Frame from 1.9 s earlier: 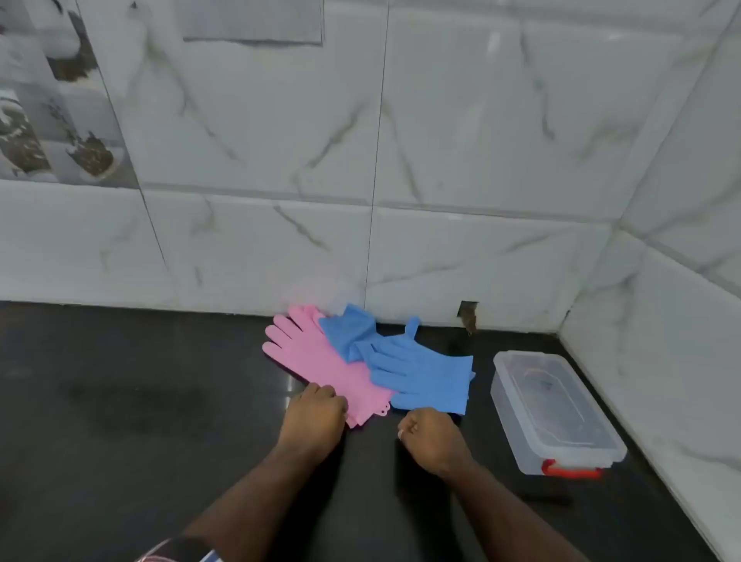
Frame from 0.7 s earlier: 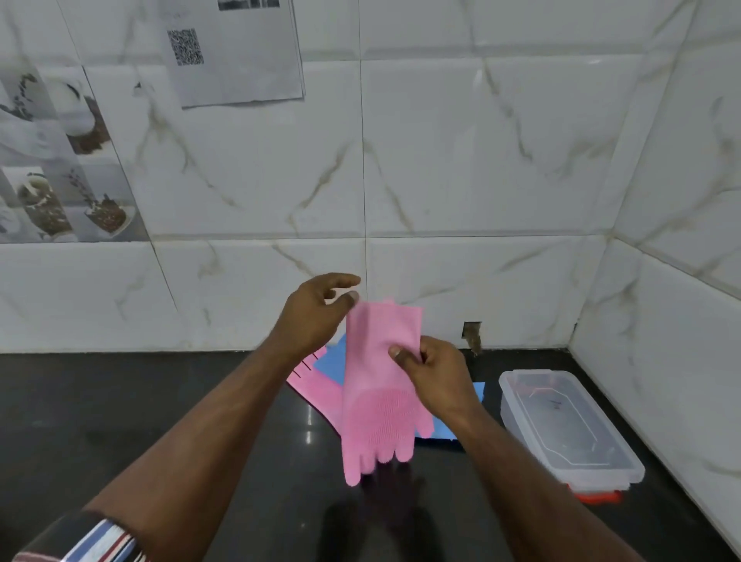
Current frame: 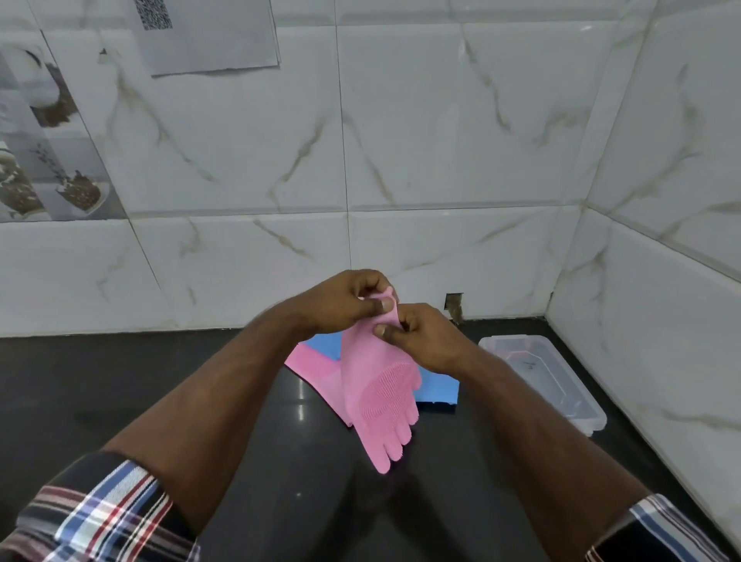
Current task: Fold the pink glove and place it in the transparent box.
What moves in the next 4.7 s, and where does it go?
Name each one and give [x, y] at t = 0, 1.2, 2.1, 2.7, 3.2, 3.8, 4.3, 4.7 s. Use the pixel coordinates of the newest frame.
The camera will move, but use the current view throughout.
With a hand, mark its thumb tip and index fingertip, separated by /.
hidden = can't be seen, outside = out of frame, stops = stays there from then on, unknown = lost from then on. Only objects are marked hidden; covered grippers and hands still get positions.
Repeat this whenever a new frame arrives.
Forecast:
pink rubber glove: [379, 382] [365, 450] [363, 480] [348, 493] stops
pink rubber glove: [320, 373] [320, 373] [320, 373] [320, 373] [298, 373] [248, 389] [239, 375] [238, 397]
left hand: [390, 301]/[390, 302] [298, 480]/[304, 473] [304, 524]/[301, 518] [313, 431]/[317, 439] [309, 385]/[312, 409] [209, 402]/[209, 388] [282, 394]/[291, 386] [252, 387]/[247, 387]
right hand: [374, 324]/[387, 338] [401, 496]/[398, 476] [407, 509]/[400, 489] [359, 447]/[346, 430] [328, 422]/[319, 413] [327, 411]/[321, 398] [338, 419]/[334, 408] [331, 416]/[329, 406]

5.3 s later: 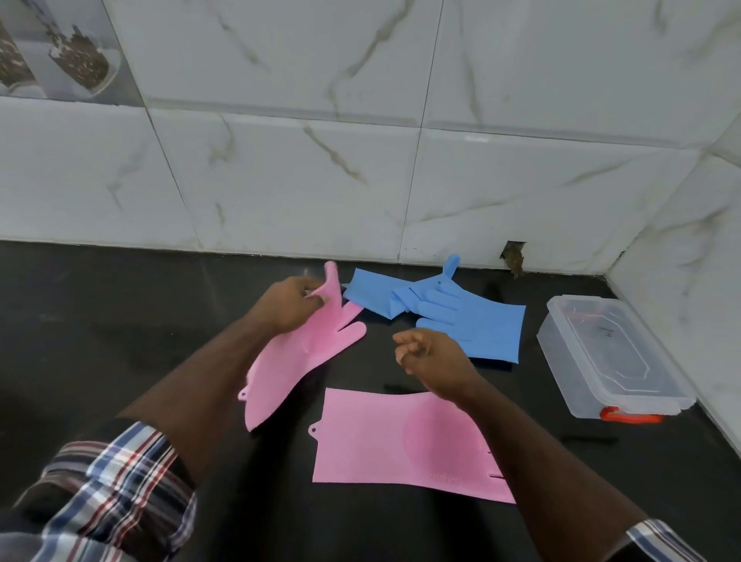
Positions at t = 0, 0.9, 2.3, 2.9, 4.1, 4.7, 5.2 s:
pink rubber glove: [403, 440] [403, 440] [432, 480] [441, 463] [425, 412] [428, 408] [415, 407]
pink rubber glove: [299, 348] [424, 349] [416, 458] [413, 444] [426, 405] [428, 400] [416, 401]
left hand: [320, 298]/[326, 296] [352, 327]/[350, 329] [367, 478]/[339, 494] [386, 353]/[354, 333] [350, 354]/[358, 358] [341, 351]/[353, 359] [343, 368]/[335, 363]
right hand: [402, 351]/[396, 340] [499, 323]/[490, 322] [421, 339]/[413, 345] [434, 436]/[455, 413] [509, 387]/[505, 370] [510, 353]/[512, 354] [477, 395]/[471, 388]

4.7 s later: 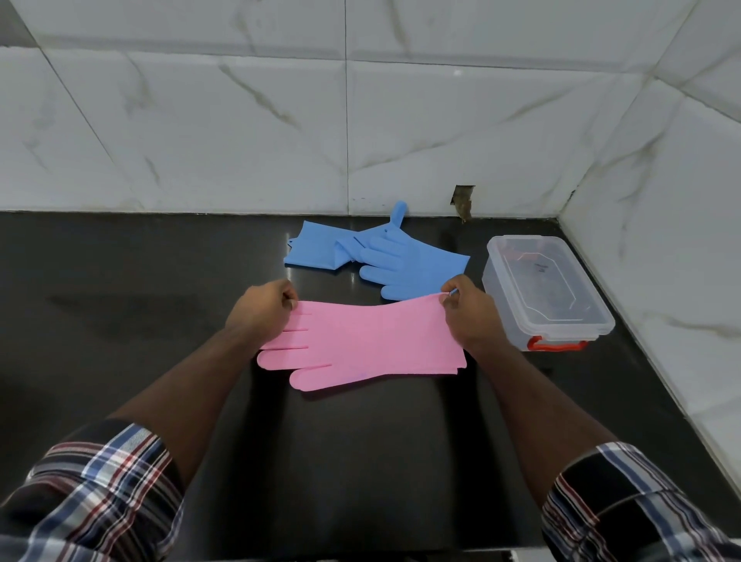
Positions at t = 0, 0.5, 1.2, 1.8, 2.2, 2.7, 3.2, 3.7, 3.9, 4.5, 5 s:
pink rubber glove: [365, 350] [351, 349] [346, 346] [343, 348] [358, 346] [358, 342] [359, 343] [362, 342] [362, 342] [373, 340] [377, 341]
pink rubber glove: [365, 342] [351, 343] [345, 337] [343, 342] [358, 342] [357, 337] [359, 337] [362, 336] [362, 336] [373, 335] [376, 337]
left hand: [279, 300]/[292, 308] [279, 316]/[273, 312] [278, 355]/[280, 343] [265, 346]/[263, 333] [287, 306]/[290, 292] [280, 295]/[283, 301] [281, 293]/[281, 283] [339, 330]/[328, 299] [338, 334]/[329, 300] [368, 347]/[359, 305] [364, 348]/[358, 305]
right hand: [446, 293]/[449, 294] [410, 334]/[407, 329] [348, 373]/[343, 363] [378, 339]/[373, 331] [444, 322]/[450, 322] [444, 302]/[449, 301] [435, 307]/[447, 294] [404, 333]/[406, 311] [406, 334]/[406, 311] [431, 323]/[447, 319] [434, 325]/[445, 327]

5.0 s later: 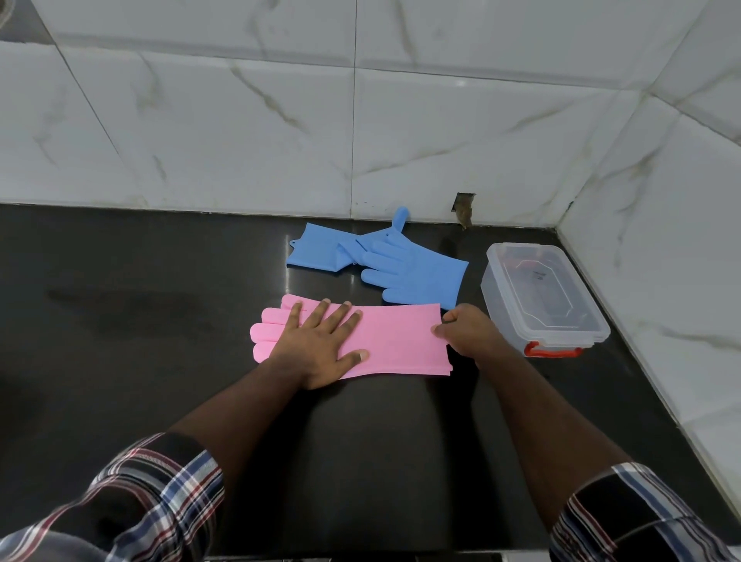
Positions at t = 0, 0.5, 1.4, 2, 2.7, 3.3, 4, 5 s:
pink rubber glove: [376, 343] [376, 342] [381, 346] [357, 349] [342, 360] [326, 337] [313, 342] [305, 344]
pink rubber glove: [376, 338] [376, 337] [381, 342] [354, 345] [335, 366] hidden hidden hidden
left hand: [364, 349]/[359, 307] [365, 350]/[359, 307] [367, 365]/[360, 312] [355, 367]/[344, 311] [365, 311]/[353, 312] [287, 319]/[282, 331] [265, 328]/[261, 342] [274, 327]/[261, 343]
right hand: [434, 328]/[444, 332] [433, 339]/[448, 322] [446, 360]/[444, 300] [375, 339]/[373, 266] [357, 345]/[351, 277] [370, 323]/[383, 319] [347, 333]/[350, 305] [332, 324]/[339, 295]

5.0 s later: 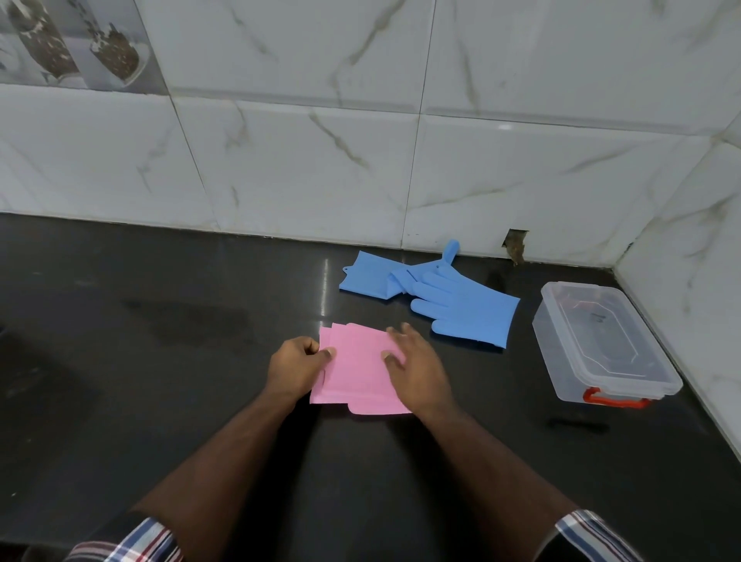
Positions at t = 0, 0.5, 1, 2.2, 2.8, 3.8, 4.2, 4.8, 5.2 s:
pink rubber glove: [358, 369] [366, 368] [360, 370] [378, 344] [392, 381] [381, 395] [376, 399] stops
left hand: [329, 349]/[316, 364] [341, 345]/[321, 366] [328, 347]/[331, 354] [339, 320]/[353, 333] [346, 357]/[371, 355] [349, 352]/[355, 351] [334, 356]/[356, 353] [333, 351]/[354, 352] [333, 343]/[349, 332]
right hand: [385, 351]/[392, 323] [391, 358]/[402, 349] [390, 355]/[393, 348] [387, 329]/[395, 306] [379, 424]/[362, 396] [391, 383]/[400, 356] [378, 368]/[387, 334] stops

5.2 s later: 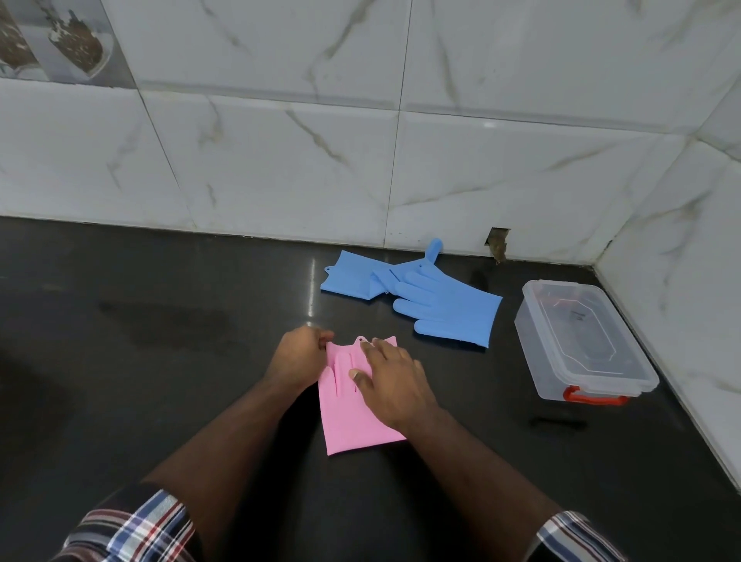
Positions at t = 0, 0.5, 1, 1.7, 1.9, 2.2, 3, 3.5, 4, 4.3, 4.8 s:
pink rubber glove: [350, 403] [388, 417] [397, 395] stops
transparent box with red latches: [581, 348] [581, 348] [581, 348] [518, 377] [516, 377] [518, 375] [544, 403] [550, 392] [533, 386] [519, 391] [532, 400]
transparent box lid: [588, 333] [588, 333] [588, 333] [517, 365] [513, 366] [510, 362] [542, 330] [596, 314] [580, 364] stops
left hand: [312, 346]/[329, 334] [390, 345]/[388, 317] [504, 339]/[489, 312] [487, 331]/[467, 323] [483, 334]/[473, 330] [482, 331]/[478, 333] [512, 291]/[494, 273] [525, 321]/[530, 303] [480, 341]/[472, 315] [468, 345]/[457, 316] [389, 338]/[379, 315]
right hand: [354, 368]/[364, 335] [401, 356]/[404, 325] [533, 351]/[537, 326] [561, 341]/[555, 357] [558, 335]/[550, 348] [561, 332]/[554, 338] [624, 284]/[605, 309] [648, 359]/[652, 343] [626, 397]/[620, 397] [550, 344]/[543, 342] [444, 342]/[435, 320]

